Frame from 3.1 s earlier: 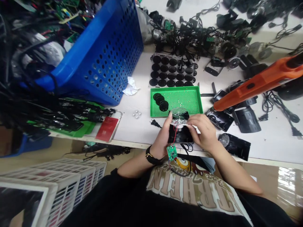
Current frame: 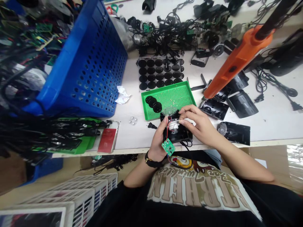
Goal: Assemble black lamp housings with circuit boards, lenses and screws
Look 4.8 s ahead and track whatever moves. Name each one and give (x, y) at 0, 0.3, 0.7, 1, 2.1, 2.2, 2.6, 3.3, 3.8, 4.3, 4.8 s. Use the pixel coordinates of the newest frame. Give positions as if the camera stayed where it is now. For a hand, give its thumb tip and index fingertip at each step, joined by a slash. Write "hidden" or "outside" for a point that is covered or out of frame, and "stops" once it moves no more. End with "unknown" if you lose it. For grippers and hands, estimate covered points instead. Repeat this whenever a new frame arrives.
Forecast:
black lamp housing half with lens: (177, 127) (177, 128) (175, 127) (174, 128) (180, 130) (180, 130) (179, 130) (162, 123) (149, 123) (157, 135) (155, 133)
green circuit board with wires: hidden (170, 147) (168, 149) (169, 153) (177, 165) (177, 164) (177, 164) (167, 151) (157, 148) (167, 159) (170, 156)
right hand: (180, 121)/(181, 123) (181, 121)/(182, 124) (187, 115)/(185, 112) (186, 115)/(179, 112) (188, 130)/(179, 117) (188, 130)/(179, 117) (184, 131)/(179, 119) (193, 131)/(188, 121) (181, 164)/(174, 160) (178, 155)/(176, 154) (170, 173)/(162, 166)

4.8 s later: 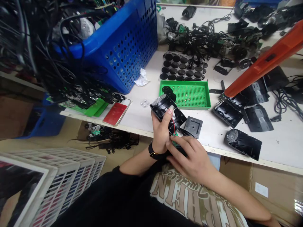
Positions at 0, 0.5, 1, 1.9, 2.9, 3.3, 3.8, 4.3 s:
black lamp housing half with lens: (169, 113) (176, 120) (175, 120) (176, 122) (174, 120) stops
green circuit board with wires: (176, 140) (187, 134) (175, 133) (177, 136) (180, 130) stops
left hand: (171, 107)/(165, 102) (177, 110)/(180, 111) (176, 112)/(177, 114) (177, 121)/(177, 111) (187, 132)/(163, 105) (187, 131)/(159, 105) (188, 129)/(159, 105) (187, 127)/(163, 104)
right hand: (172, 157)/(166, 146) (194, 135)/(188, 131) (183, 133)/(175, 133) (183, 138)/(178, 129) (193, 133)/(187, 131) (189, 136)/(186, 130) (190, 132)/(187, 132) (192, 131)/(188, 129)

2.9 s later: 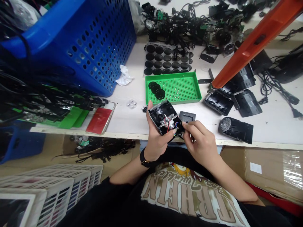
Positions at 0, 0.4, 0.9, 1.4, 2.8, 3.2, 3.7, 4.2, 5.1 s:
black lamp housing half with lens: (165, 119) (164, 120) (164, 119) (164, 117) (176, 122) (177, 123) (180, 126) (181, 126) (177, 120)
green circuit board with wires: (173, 128) (174, 128) (174, 128) (173, 128) (177, 135) (178, 137) (182, 142) (182, 141) (181, 133)
left hand: (180, 129)/(151, 103) (181, 128)/(146, 103) (181, 126)/(146, 104) (179, 124)/(151, 102) (166, 115)/(174, 103) (169, 117)/(174, 105) (181, 133)/(174, 102) (181, 133)/(175, 104) (177, 118)/(174, 103)
right hand: (187, 129)/(180, 128) (183, 132)/(179, 126) (183, 128)/(181, 128) (186, 126)/(181, 126) (192, 114)/(187, 108) (191, 115)/(184, 110) (189, 129)/(185, 109) (186, 130)/(184, 111) (253, 112)/(258, 95)

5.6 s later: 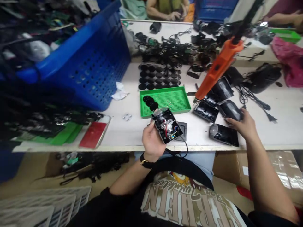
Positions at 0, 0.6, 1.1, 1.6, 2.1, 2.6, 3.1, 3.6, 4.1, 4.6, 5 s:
black lamp housing half with lens: (167, 125) (166, 125) (161, 127) (161, 125) (163, 124) (165, 127) (167, 130) (167, 130) (166, 130) (167, 130) (160, 131)
green circuit board with wires: (172, 136) (173, 133) (168, 135) (168, 135) (171, 135) (171, 138) (172, 141) (171, 142) (172, 141) (172, 141) hidden
black housing half with bracket: (231, 111) (202, 121) (182, 118) (188, 117) (188, 120) (187, 122) (187, 122) (188, 122) (192, 119) (197, 117) (172, 128)
left hand: (154, 120)/(162, 111) (150, 122)/(154, 109) (158, 129)/(150, 112) (160, 131)/(155, 114) (168, 127)/(158, 112) (168, 128)/(158, 113) (168, 136)/(159, 113) (169, 139)/(158, 115) (155, 131)/(156, 112) (150, 127)/(155, 112) (151, 129)/(152, 116)
right hand: (225, 117)/(239, 108) (195, 143)/(210, 116) (178, 137)/(190, 113) (184, 135)/(196, 115) (184, 136)/(195, 115) (183, 138)/(193, 117) (184, 139)/(194, 118) (185, 140)/(195, 118) (187, 137)/(199, 116) (191, 134)/(206, 113) (170, 145)/(183, 119)

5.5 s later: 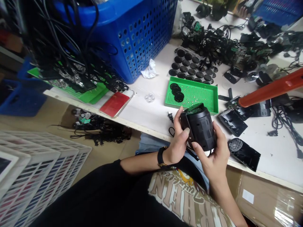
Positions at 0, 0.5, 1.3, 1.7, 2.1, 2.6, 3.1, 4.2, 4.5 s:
black housing half with bracket: (201, 127) (195, 129) (194, 128) (196, 128) (196, 128) (194, 127) (193, 121) (194, 123) (188, 123)
left hand: (188, 129)/(182, 107) (205, 141)/(186, 115) (205, 138)/(182, 111) (204, 141)/(182, 111) (203, 141)/(181, 110) (203, 139)/(182, 108) (197, 126)/(187, 112) (176, 114)/(183, 109) (197, 124)/(184, 112)
right hand: (193, 142)/(214, 121) (191, 145)/(210, 124) (192, 144)/(207, 124) (193, 144)/(211, 123) (194, 144)/(210, 122) (190, 143)/(207, 120) (188, 138)/(204, 119) (186, 139)/(205, 120) (184, 139)/(201, 120)

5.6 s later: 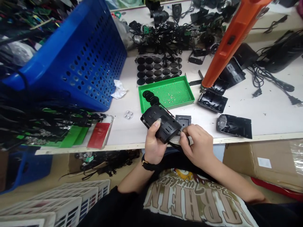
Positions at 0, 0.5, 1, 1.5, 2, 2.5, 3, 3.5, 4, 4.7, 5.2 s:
black lamp housing half with lens: (160, 124) (181, 143) (185, 146) (182, 138) (168, 122) (165, 122) (166, 127) (168, 132) (169, 134) (171, 130) (169, 132)
black housing half with bracket: (167, 117) (180, 128) (182, 128) (178, 122) (175, 118) (172, 117) (174, 123) (176, 128) (177, 130) (176, 123) (175, 126)
left hand: (160, 120)/(163, 114) (190, 157)/(182, 130) (193, 154)/(184, 128) (185, 138)/(179, 119) (162, 110)/(169, 109) (157, 110)/(167, 109) (160, 114)/(164, 113) (165, 116)/(170, 117) (167, 119)/(173, 120) (180, 130)/(166, 117) (173, 133)/(158, 116)
right hand: (183, 132)/(185, 138) (185, 143)/(178, 120) (190, 139)/(179, 122) (182, 126)/(176, 120) (188, 125)/(186, 112) (183, 135)/(186, 116) (177, 134)/(167, 120) (180, 154)/(169, 133) (180, 157)/(171, 141) (177, 140)/(176, 112) (175, 146)/(173, 119)

